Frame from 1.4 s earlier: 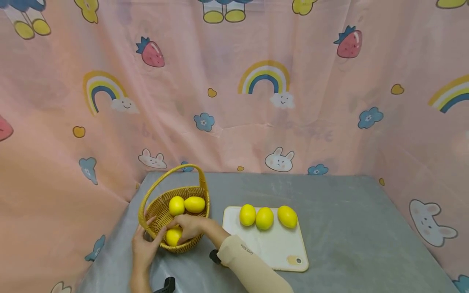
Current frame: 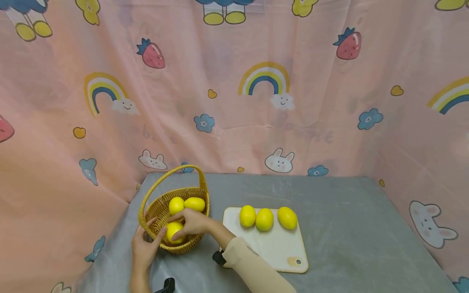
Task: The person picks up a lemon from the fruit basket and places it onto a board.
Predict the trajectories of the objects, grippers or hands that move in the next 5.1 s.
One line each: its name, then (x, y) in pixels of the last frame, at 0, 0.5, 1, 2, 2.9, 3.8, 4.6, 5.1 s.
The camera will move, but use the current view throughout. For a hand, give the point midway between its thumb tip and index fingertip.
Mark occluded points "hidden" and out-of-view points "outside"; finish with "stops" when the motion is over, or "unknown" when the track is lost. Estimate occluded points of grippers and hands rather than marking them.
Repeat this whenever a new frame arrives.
yellow lemon: (175, 233) (181, 227) (196, 217) (247, 215) (285, 233) (296, 247) stops
right hand: (177, 229) (184, 224) (200, 213) (252, 209) (288, 227) (298, 240) stops

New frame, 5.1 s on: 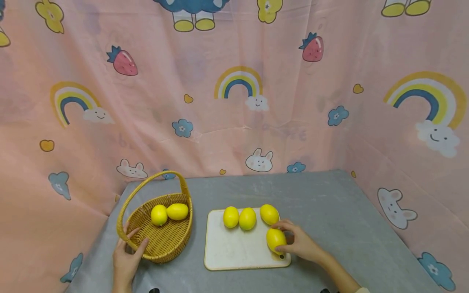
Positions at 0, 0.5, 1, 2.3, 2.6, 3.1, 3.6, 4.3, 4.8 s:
yellow lemon: (177, 212) (177, 212) (177, 212) (177, 212) (177, 212) (177, 212) (172, 210) (170, 224) (171, 228)
right hand: (279, 235) (282, 232) (282, 221) (225, 210) (206, 208) (185, 204) (169, 209) (169, 228) (175, 230)

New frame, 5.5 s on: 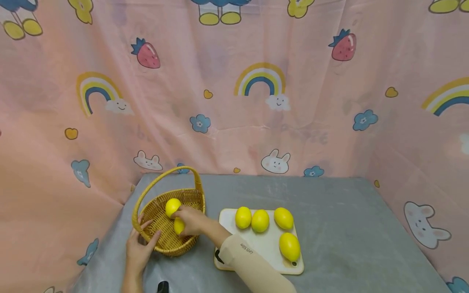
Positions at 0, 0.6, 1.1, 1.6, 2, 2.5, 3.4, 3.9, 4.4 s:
yellow lemon: (180, 225) (182, 217) (197, 211) (216, 214) (229, 219) (246, 229) (263, 245) (267, 248) (268, 249)
right hand: (183, 227) (185, 214) (199, 208) (219, 212) (232, 217) (249, 226) (266, 242) (268, 247) (269, 248)

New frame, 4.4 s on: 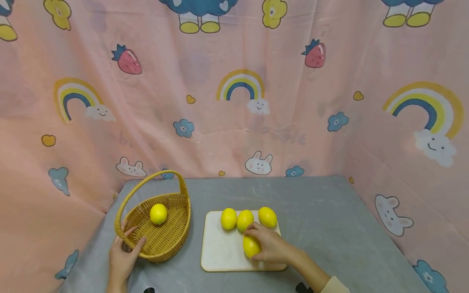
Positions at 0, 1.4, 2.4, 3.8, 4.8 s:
yellow lemon: (158, 214) (158, 214) (158, 214) (158, 213) (157, 235)
right hand: (253, 246) (253, 243) (209, 217) (162, 209) (162, 237)

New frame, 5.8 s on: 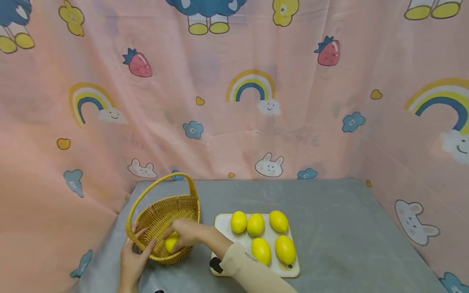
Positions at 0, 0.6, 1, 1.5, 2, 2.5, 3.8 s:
yellow lemon: (172, 243) (176, 232) (192, 228) (210, 230) (222, 239) (229, 246) (232, 249)
right hand: (175, 245) (178, 230) (195, 224) (214, 227) (225, 238) (231, 244) (234, 247)

